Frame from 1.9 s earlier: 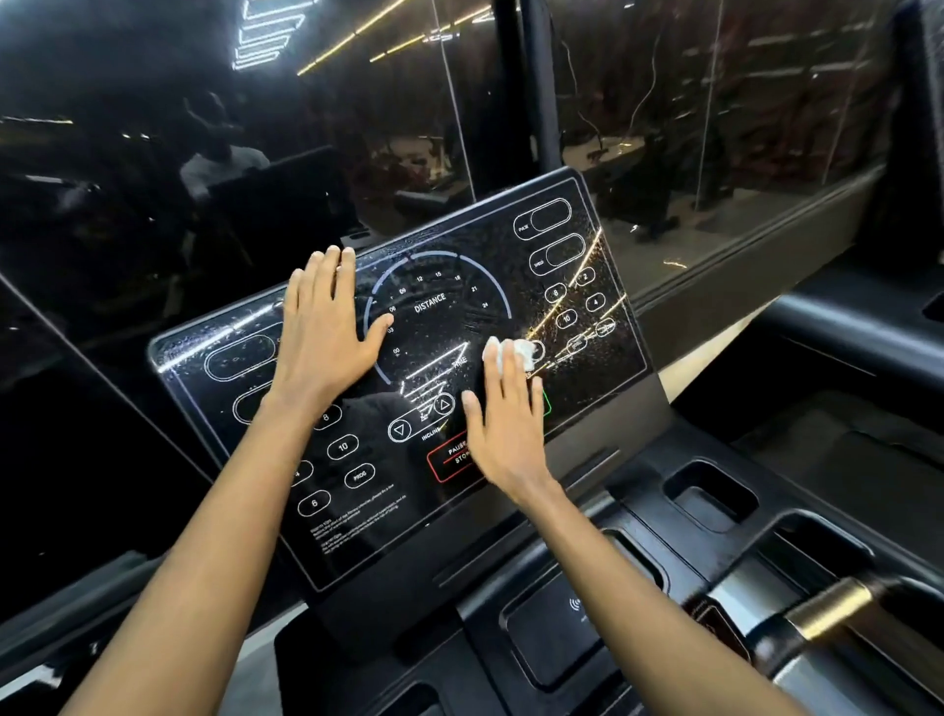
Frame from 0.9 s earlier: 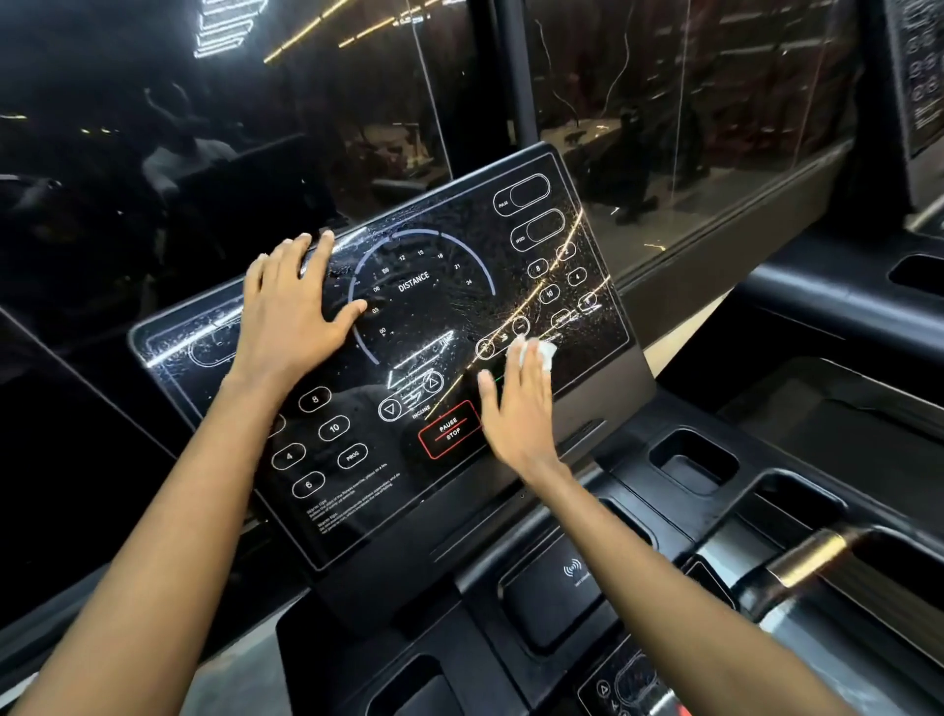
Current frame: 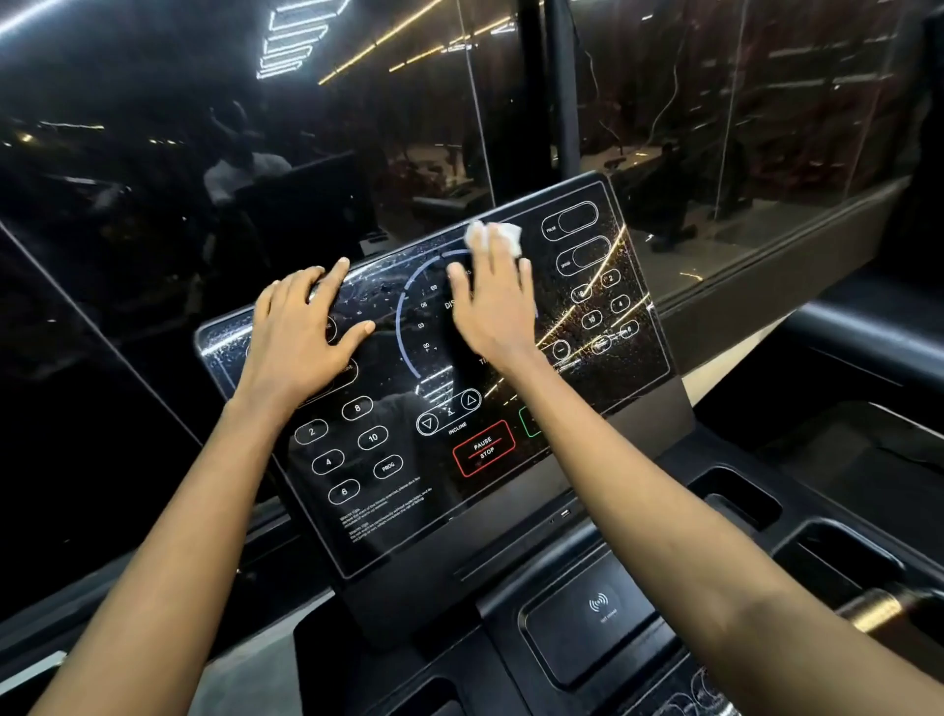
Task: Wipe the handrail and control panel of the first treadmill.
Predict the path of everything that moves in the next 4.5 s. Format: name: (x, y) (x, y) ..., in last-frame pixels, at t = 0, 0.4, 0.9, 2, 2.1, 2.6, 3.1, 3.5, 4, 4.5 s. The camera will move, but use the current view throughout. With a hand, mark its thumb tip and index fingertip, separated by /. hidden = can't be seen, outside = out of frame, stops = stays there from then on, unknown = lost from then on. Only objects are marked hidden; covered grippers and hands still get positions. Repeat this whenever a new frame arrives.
small white cleaning wipe: (497, 238) (501, 218) (463, 260) (487, 361) (501, 388) (572, 468) (580, 418) (527, 333) (482, 251) (410, 270)
left hand: (365, 322)/(335, 258) (362, 324)/(331, 261) (325, 333)/(286, 276) (368, 329)/(337, 260) (368, 329)/(343, 261) (373, 327)/(349, 264) (366, 329)/(347, 267) (360, 330)/(342, 268) (347, 332)/(312, 269) (309, 353)/(238, 306)
right hand: (464, 266)/(491, 228) (462, 245)/(496, 210) (417, 296)/(447, 251) (446, 412)/(474, 360) (454, 431)/(484, 380) (517, 503)/(560, 460) (517, 433)/(567, 403) (470, 360)/(511, 321) (420, 291)/(456, 243) (380, 338)/(389, 276)

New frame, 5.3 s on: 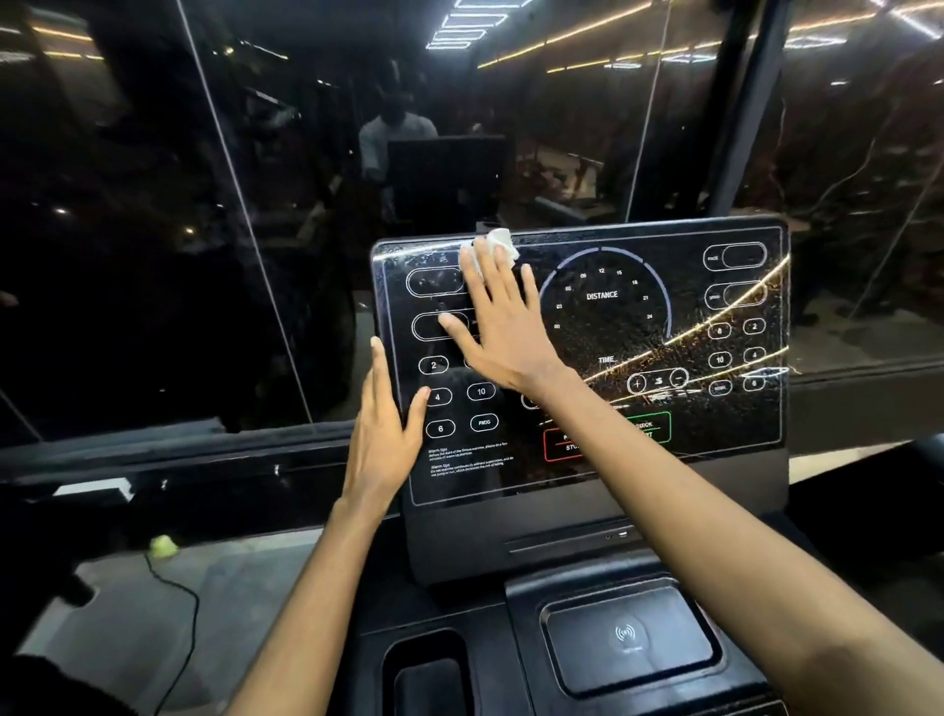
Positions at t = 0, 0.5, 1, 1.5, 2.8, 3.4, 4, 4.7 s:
small white cleaning wipe: (497, 245) (431, 237) (408, 282) (526, 323) (424, 417) (468, 489) (500, 517) (587, 447)
left hand: (427, 389)/(374, 337) (411, 420)/(375, 374) (403, 447)/(377, 408) (405, 458)/(378, 417) (401, 531)/(391, 489) (398, 545)/(397, 507) (406, 514)/(399, 493) (423, 489)/(387, 457)
right hand: (454, 311)/(476, 249) (392, 314)/(403, 250) (393, 353)/(389, 295) (496, 371)/(513, 320) (412, 487)/(405, 431) (449, 557)/(446, 496) (474, 580)/(484, 518) (532, 483)/(567, 440)

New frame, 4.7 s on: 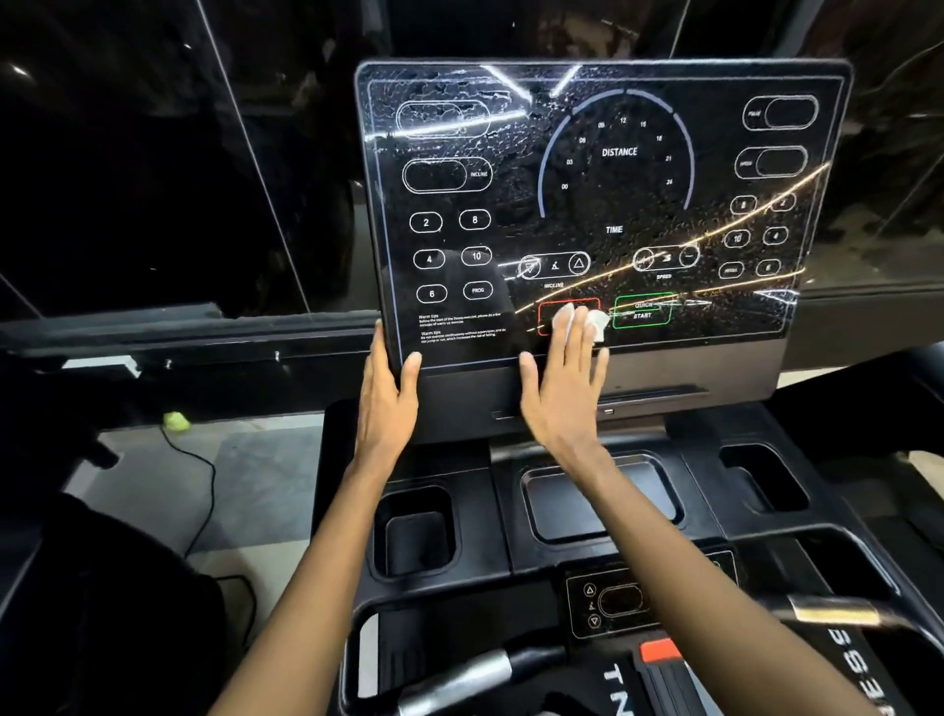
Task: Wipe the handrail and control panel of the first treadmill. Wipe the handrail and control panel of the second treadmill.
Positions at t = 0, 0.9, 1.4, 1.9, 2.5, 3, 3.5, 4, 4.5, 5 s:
small white cleaning wipe: (583, 322) (637, 386) (578, 399) (612, 394) (619, 393) (679, 405) (929, 495) outside hidden hidden
left hand: (413, 354)/(377, 322) (427, 356)/(379, 324) (430, 368)/(385, 351) (452, 386)/(383, 372) (450, 389)/(380, 372) (472, 403)/(475, 384) (703, 419)/(704, 387) outside outside unknown
right hand: (523, 355)/(563, 314) (609, 412)/(622, 382) (584, 413)/(578, 403) (617, 410)/(605, 399) (628, 395)/(617, 395) (678, 380)/(668, 404) (913, 504)/(891, 502) outside unknown

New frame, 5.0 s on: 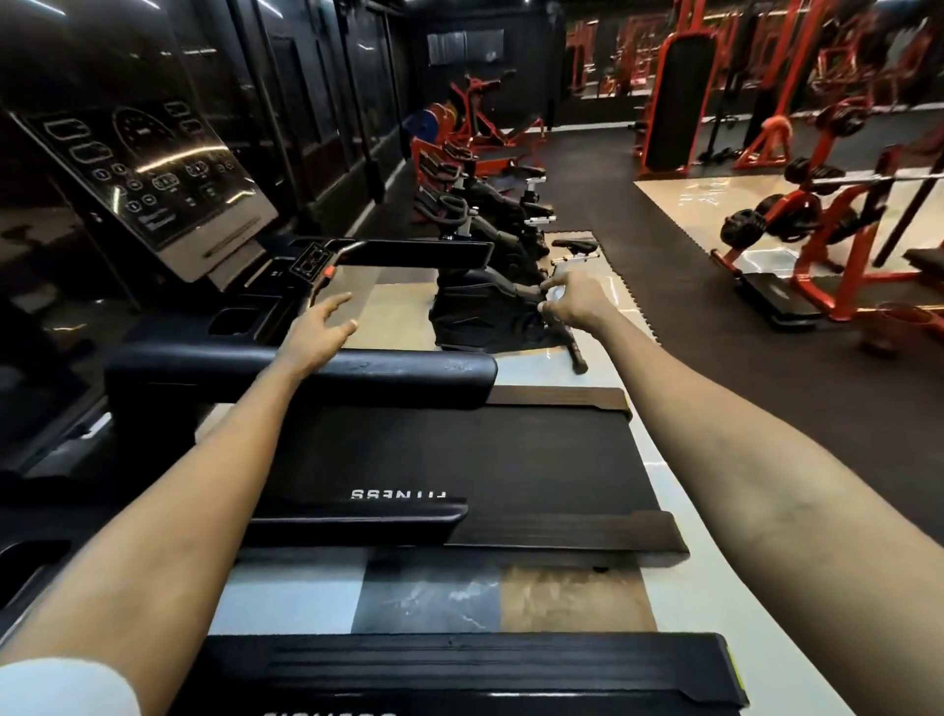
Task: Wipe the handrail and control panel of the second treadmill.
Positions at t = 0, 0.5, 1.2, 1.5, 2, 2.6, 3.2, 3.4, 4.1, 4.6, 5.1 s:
small white cleaning wipe: (475, 301) (562, 256) (538, 234) (512, 224) (470, 216) (408, 218) (324, 246) (313, 270) (371, 320) (410, 353) (454, 351)
left hand: (357, 327)/(354, 297) (394, 287)/(384, 265) (413, 275)/(393, 256) (396, 281)/(373, 267) (374, 277)/(347, 266) (374, 286)/(347, 284) (344, 312)/(316, 317) (359, 330)/(334, 339) (468, 364)/(467, 380) (481, 356)/(480, 369) (496, 370)/(490, 375)
right hand: (542, 308)/(544, 292) (547, 267)/(552, 257) (530, 242)/(527, 235) (505, 232)/(502, 227) (464, 224)/(462, 220) (409, 225)/(399, 223) (333, 256)/(320, 256) (326, 279)/(312, 281) (369, 348)/(370, 361) (406, 349)/(405, 356) (450, 348)/(454, 353)

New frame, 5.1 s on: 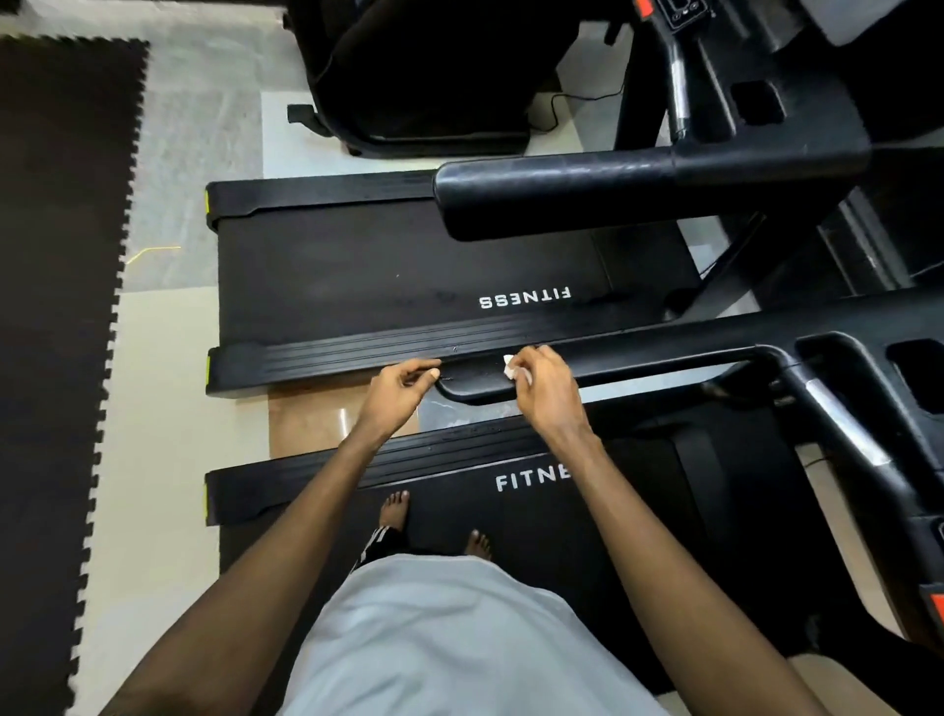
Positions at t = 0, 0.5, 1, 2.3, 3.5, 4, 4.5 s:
small white cleaning wipe: (513, 366) (492, 369) (454, 378) (503, 342) (559, 352) (584, 334) (586, 337)
left hand: (434, 374)/(442, 365) (418, 373)/(429, 366) (428, 376)/(436, 363) (440, 371)/(449, 355) (455, 368)/(462, 353) (472, 372)/(470, 353) (483, 367)/(482, 352)
right hand: (521, 369)/(512, 367) (499, 377)/(496, 372) (461, 388)/(460, 383) (488, 361)/(488, 352) (527, 373)/(552, 357) (546, 354)/(580, 343) (525, 330)/(544, 343)

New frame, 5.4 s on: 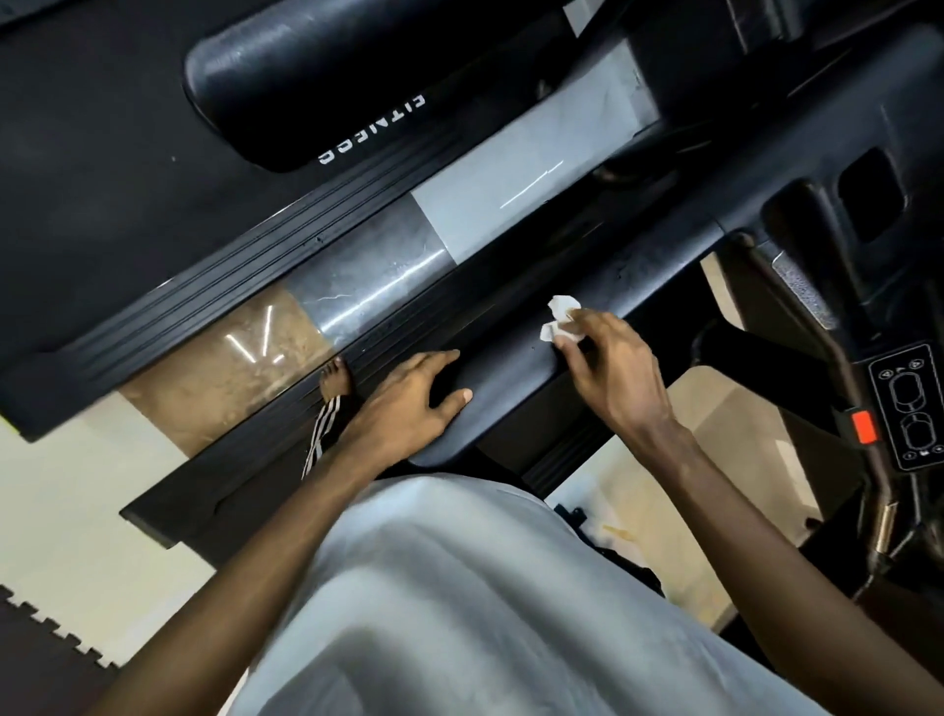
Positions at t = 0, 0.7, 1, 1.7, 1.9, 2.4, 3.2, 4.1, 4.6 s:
small white cleaning wipe: (562, 319) (601, 286) (574, 293) (627, 259) (552, 281) (523, 277) (674, 220) (621, 237) (591, 247)
left hand: (467, 390)/(456, 346) (528, 390)/(491, 343) (550, 385)/(500, 338) (551, 377)/(501, 310) (551, 376)/(500, 310) (553, 374)/(502, 305) (582, 360)/(542, 292) (595, 351)/(537, 287) (600, 340)/(544, 269)
right hand: (563, 337)/(568, 325) (620, 298)/(599, 285) (598, 316)/(574, 301) (653, 277)/(624, 258) (559, 309)/(550, 295) (526, 279)/(529, 280) (655, 269)/(673, 225) (547, 271)/(544, 270) (607, 247)/(593, 250)

